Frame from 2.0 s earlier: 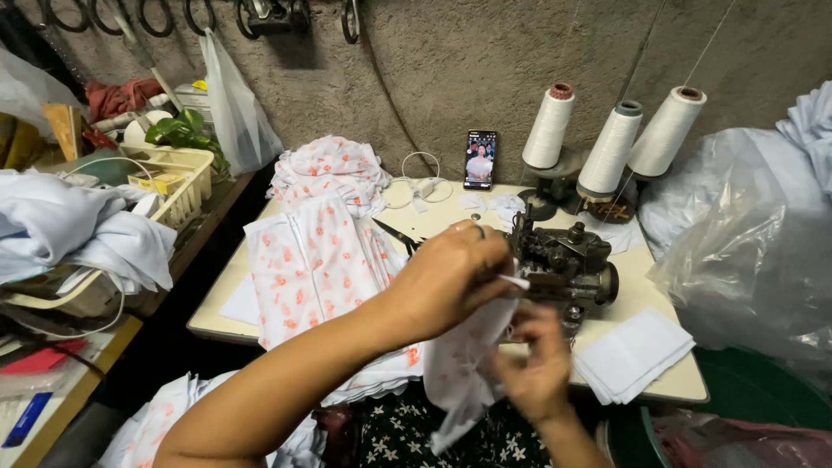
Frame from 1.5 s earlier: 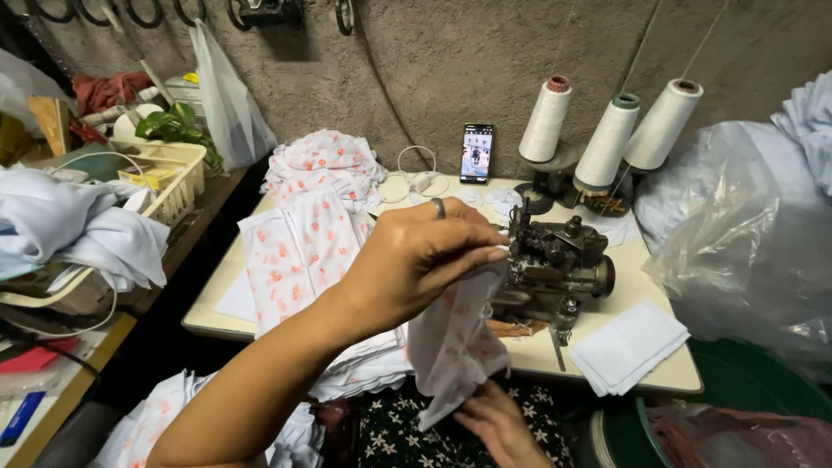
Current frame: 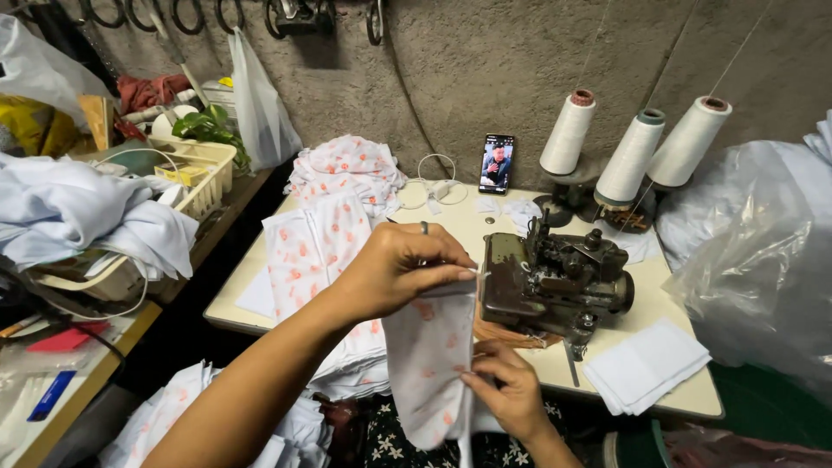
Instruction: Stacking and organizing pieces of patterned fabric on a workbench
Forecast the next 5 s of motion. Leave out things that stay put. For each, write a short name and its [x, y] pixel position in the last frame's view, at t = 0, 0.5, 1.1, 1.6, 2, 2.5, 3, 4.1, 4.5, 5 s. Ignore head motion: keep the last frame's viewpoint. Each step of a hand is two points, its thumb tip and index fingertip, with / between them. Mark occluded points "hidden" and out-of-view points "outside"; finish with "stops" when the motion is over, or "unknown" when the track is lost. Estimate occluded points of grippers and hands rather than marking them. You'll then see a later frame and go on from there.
white baby pants with orange print: [433, 361] [449, 337] [467, 349] [495, 378] [497, 394] [511, 393] [507, 384] [500, 356] [503, 339] [504, 323]
left hand: [468, 277]/[474, 268] [447, 262]/[451, 259] [476, 259]/[476, 254] [527, 293]/[522, 284] [523, 318]/[529, 296] [524, 316]/[536, 293] [532, 311]/[537, 291] [537, 314]/[541, 298] [537, 311]/[536, 293] [539, 297]/[519, 243]
right hand: [462, 377]/[466, 372] [493, 367]/[492, 364] [503, 380]/[509, 350] [505, 425]/[510, 428] [516, 438]/[515, 440] [535, 429]/[530, 430] [525, 426]/[525, 427] [524, 372]/[523, 375] [530, 347]/[527, 346] [535, 350]/[535, 353]

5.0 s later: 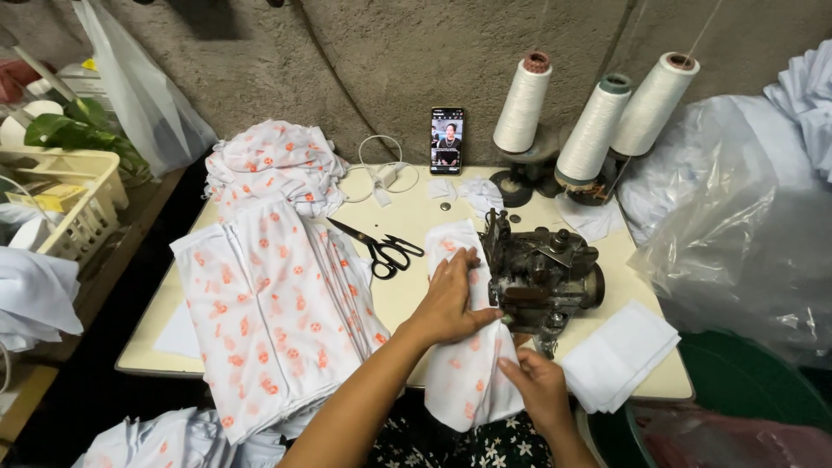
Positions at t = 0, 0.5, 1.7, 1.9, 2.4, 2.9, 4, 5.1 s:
left hand: [501, 314]/[474, 249] [479, 400]/[452, 358] outside/[521, 452] [516, 464]/[515, 462] outside outside [440, 336]/[415, 320] [508, 337]/[502, 315]
right hand: [501, 363]/[501, 365] [519, 422]/[521, 401] [522, 465]/[522, 436] [520, 467]/[521, 440] outside/[530, 455] [542, 465]/[529, 452] [538, 457]/[543, 461] [558, 455]/[559, 452]

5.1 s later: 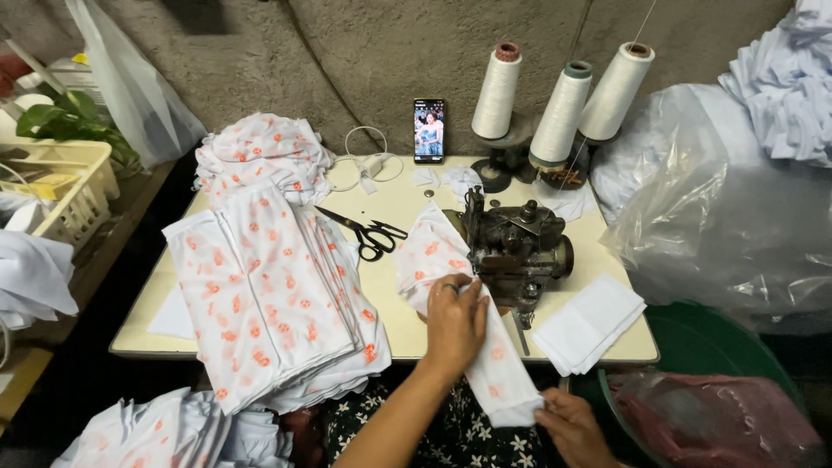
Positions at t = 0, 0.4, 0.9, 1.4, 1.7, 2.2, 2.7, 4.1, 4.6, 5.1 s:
white baby pants with orange print: [462, 306] [448, 302] [440, 273] [438, 256] [442, 269] [444, 259] [434, 256] [394, 359] [480, 409] [370, 442]
left hand: [485, 297]/[479, 277] [473, 297]/[476, 279] [476, 302]/[478, 277] [468, 296]/[475, 274] [459, 251]/[453, 243] [446, 219]/[437, 218] [410, 220]/[405, 221] [290, 341]/[286, 330] [415, 446]/[445, 442] outside
right hand: [535, 411]/[536, 409] [478, 392]/[476, 390] [461, 363]/[459, 357] [472, 336]/[481, 331] [471, 315]/[474, 301] [468, 301]/[467, 282] [471, 301]/[468, 286] [571, 393]/[549, 393] [527, 358]/[524, 319] [413, 446]/[403, 448]

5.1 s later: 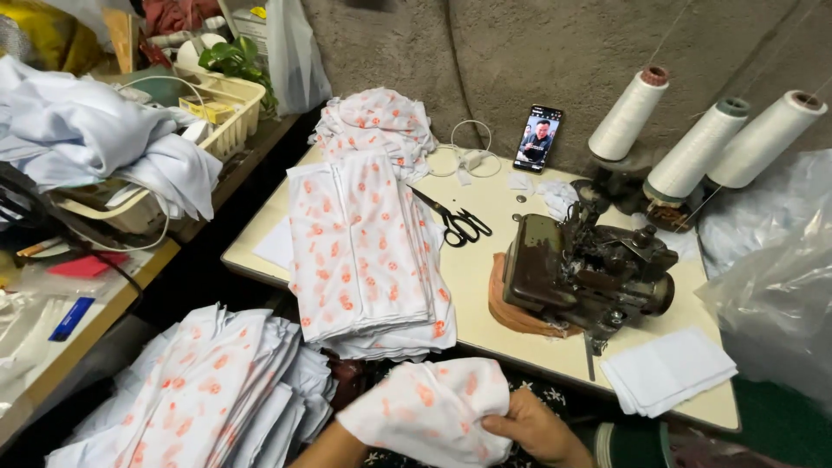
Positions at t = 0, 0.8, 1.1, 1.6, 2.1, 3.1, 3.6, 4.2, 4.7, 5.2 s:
white baby pants with orange print: [432, 409] [425, 379] [372, 251] [352, 226] [352, 252] [348, 233] stops
white baby pants with orange print: hidden hidden hidden hidden hidden [375, 113] [379, 119] [433, 68] [530, 328] [553, 407]
left hand: [394, 437]/[431, 451] [327, 357]/[311, 320] [284, 175]/[284, 172] [292, 262]/[293, 257] [309, 336]/[303, 324] [441, 157]/[441, 147] [438, 139]/[431, 136] [431, 26]/[437, 11] [510, 295]/[525, 267] [493, 332]/[510, 320]
right hand: [482, 424]/[469, 424] [523, 376]/[515, 325] [447, 168]/[458, 138] [415, 272]/[410, 253] [421, 317]/[415, 301] [456, 320]/[452, 322] unknown

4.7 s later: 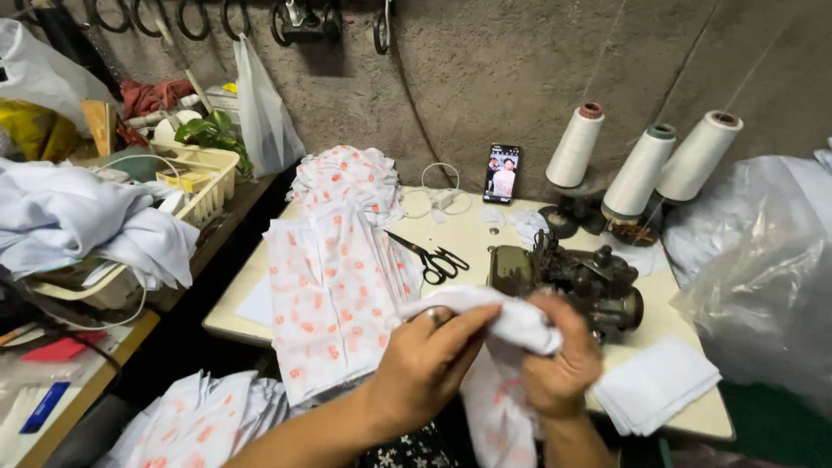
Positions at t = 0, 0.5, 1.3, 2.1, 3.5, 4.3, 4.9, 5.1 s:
white baby pants with orange print: [497, 358] [525, 431] [507, 419] [485, 415] [469, 364] [497, 400] [514, 394] [512, 394]
left hand: [476, 329]/[485, 302] [467, 365]/[481, 352] [566, 359]/[554, 340] [529, 345]/[522, 337] [456, 287]/[458, 280] [525, 323]/[527, 307] [529, 330]/[543, 306] [539, 327]/[545, 305]
right hand: [523, 334]/[550, 303] [622, 410]/[583, 386] [573, 330]/[570, 324] [598, 331]/[597, 328] [516, 390]/[518, 385] [508, 449]/[509, 445] [538, 449]/[536, 437] [530, 443]/[527, 432]

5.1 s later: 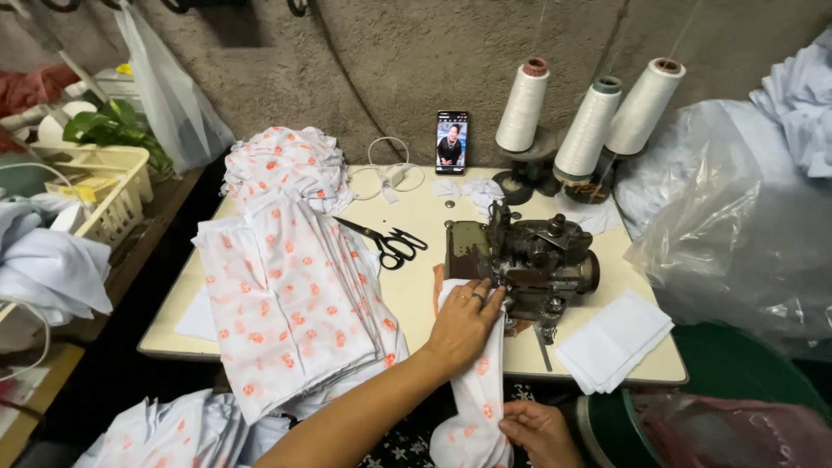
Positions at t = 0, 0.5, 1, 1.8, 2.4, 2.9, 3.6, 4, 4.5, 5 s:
white baby pants with orange print: [476, 383] [471, 363] [473, 348] [472, 320] [477, 318] [481, 324] [483, 322] [485, 326] [484, 322] [473, 311]
left hand: [498, 310]/[502, 286] [503, 307]/[503, 286] [501, 311]/[504, 287] [500, 296]/[482, 248] [461, 367]/[442, 326] [481, 383]/[487, 387] [534, 440]/[537, 432] [544, 446]/[549, 439] [523, 419]/[527, 436] [438, 271]/[426, 287]
right hand: [500, 423]/[496, 411] [495, 387]/[491, 388] [495, 360]/[494, 366] [499, 340]/[489, 337] [525, 398]/[520, 387] [536, 416]/[527, 389] [540, 433]/[535, 419] [545, 440]/[534, 428] [551, 426]/[553, 422] [527, 432]/[531, 408]

